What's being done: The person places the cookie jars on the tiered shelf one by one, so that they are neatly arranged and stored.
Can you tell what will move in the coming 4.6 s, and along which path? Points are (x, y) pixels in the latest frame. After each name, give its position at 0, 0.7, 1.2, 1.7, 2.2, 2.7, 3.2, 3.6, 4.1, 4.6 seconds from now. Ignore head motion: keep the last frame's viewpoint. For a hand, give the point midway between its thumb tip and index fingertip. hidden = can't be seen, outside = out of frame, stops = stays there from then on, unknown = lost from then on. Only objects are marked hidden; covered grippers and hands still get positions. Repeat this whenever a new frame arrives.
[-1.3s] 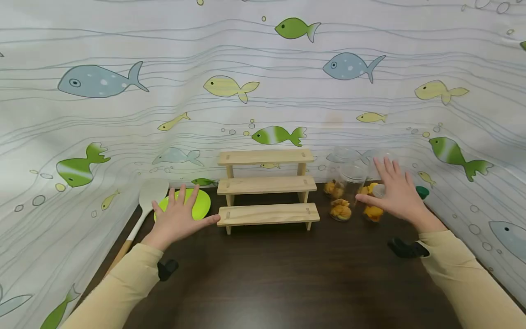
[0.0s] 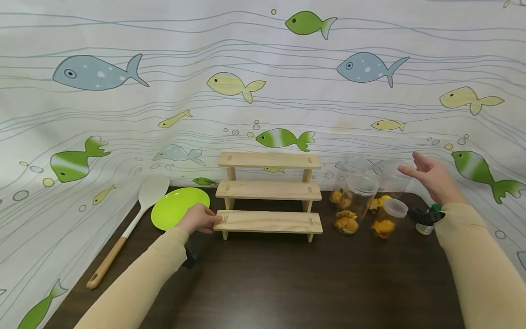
tall clear cookie jar: (387, 186) (389, 186) (390, 187) (399, 178) (410, 160) (413, 144) (389, 135) (357, 128) (317, 129) (288, 130)
right hand: (407, 159) (402, 167) (404, 166) (414, 155) (431, 135) (436, 110) (410, 98) (372, 92) (326, 94) (293, 97)

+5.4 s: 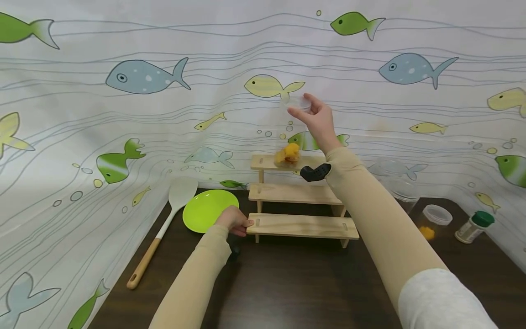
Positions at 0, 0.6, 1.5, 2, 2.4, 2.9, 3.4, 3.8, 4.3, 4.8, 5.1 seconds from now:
tall clear cookie jar: (384, 176) (384, 176) (384, 176) (384, 176) (384, 176) (384, 176) (384, 176) (384, 176) (392, 184) (405, 182) (411, 175)
right hand: (293, 98) (290, 98) (361, 110) (422, 135) (423, 156) (413, 165) (404, 163) (398, 164) (397, 166) (413, 161) (422, 153)

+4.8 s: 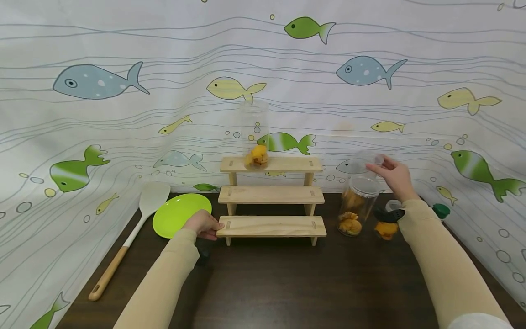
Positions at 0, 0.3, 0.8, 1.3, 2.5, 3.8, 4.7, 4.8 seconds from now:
tall clear cookie jar: (362, 180) (366, 173) (372, 154) (372, 142) (309, 135) (294, 135) stops
right hand: (375, 159) (382, 152) (392, 134) (392, 116) (318, 104) (300, 105) (342, 122) (349, 126)

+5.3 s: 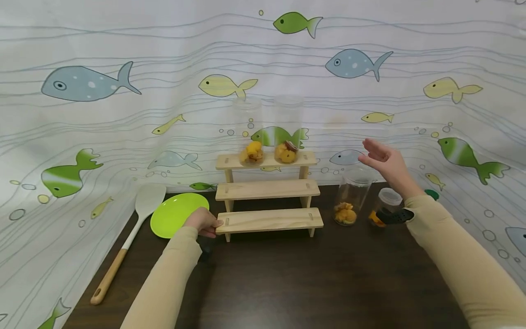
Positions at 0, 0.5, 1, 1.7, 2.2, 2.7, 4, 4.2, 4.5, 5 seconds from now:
medium clear cookie jar: (352, 196) (352, 196) (353, 196) (352, 196) (352, 192) (358, 181) (302, 168) (291, 167) (275, 167) (254, 163)
right hand: (361, 148) (360, 166) (361, 174) (363, 175) (363, 170) (368, 157) (312, 141) (301, 139) (282, 140) (255, 136)

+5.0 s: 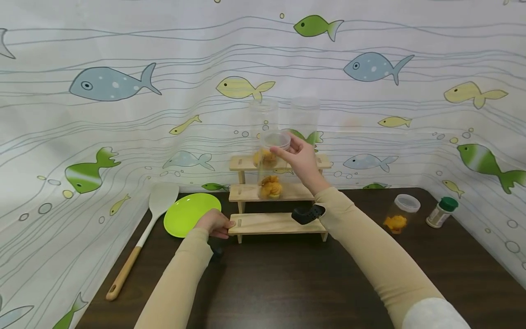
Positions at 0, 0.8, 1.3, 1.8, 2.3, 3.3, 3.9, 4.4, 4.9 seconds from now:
right hand: (272, 138) (265, 137) (272, 141) (291, 152) (345, 166) (419, 187) (419, 200) (411, 203) (408, 200)

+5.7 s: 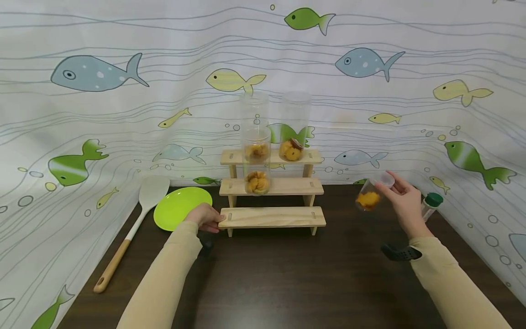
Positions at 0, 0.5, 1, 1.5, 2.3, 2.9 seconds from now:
small clear cookie jar: (374, 192) (353, 179) (327, 175) (308, 170) (297, 169) (299, 170)
right hand: (381, 177) (359, 163) (331, 158) (310, 154) (297, 152) (297, 154)

